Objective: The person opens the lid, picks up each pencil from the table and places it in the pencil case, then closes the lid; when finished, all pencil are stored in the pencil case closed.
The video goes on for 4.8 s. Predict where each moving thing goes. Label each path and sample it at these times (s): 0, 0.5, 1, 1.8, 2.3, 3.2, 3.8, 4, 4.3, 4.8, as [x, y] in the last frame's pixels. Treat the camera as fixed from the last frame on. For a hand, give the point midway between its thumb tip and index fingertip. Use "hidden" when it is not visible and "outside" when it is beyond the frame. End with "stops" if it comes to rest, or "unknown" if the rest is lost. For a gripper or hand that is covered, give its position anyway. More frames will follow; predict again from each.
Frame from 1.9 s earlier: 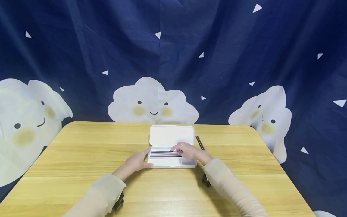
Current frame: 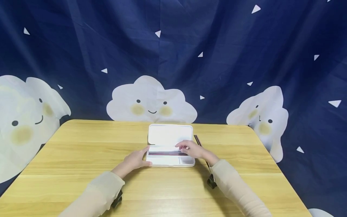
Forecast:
red pencil: [204, 151] [204, 151] [204, 151] [204, 151] [205, 151] [207, 146] [204, 139] [203, 139] [198, 140] [188, 142]
right hand: [178, 149] [186, 148] [192, 148] [204, 152] [204, 150] [206, 146] [205, 141] [203, 141] [198, 142] [189, 144]

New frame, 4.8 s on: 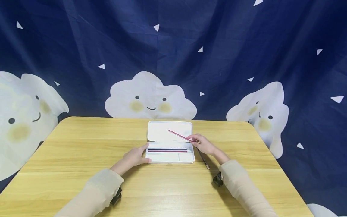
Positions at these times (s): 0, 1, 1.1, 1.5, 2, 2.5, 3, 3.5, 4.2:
red pencil: [188, 139] [171, 144] [170, 144] [169, 145] [168, 147] stops
right hand: [189, 141] [174, 145] [173, 145] [171, 145] [172, 146] [172, 147] [173, 148] [178, 147] [190, 146]

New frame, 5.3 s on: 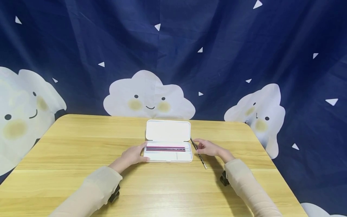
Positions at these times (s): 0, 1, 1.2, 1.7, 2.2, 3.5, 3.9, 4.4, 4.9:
dark blue pencil: [198, 153] [201, 147] [202, 142] [202, 134] [192, 134] [166, 144] stops
right hand: [194, 147] [198, 144] [200, 139] [200, 132] [191, 133] [168, 144] stops

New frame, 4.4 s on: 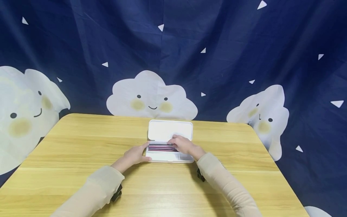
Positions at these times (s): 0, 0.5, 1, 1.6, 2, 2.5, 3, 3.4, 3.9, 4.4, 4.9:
right hand: [169, 146] [169, 146] [177, 143] [188, 140] [194, 133] [191, 131] [191, 131] [193, 131] [194, 133] [193, 134] [193, 141]

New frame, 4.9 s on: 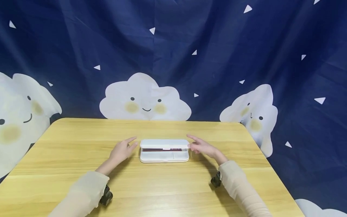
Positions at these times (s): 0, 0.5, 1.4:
left hand: [135, 141] [142, 146] [143, 150]
right hand: [187, 141] [185, 148] [184, 150]

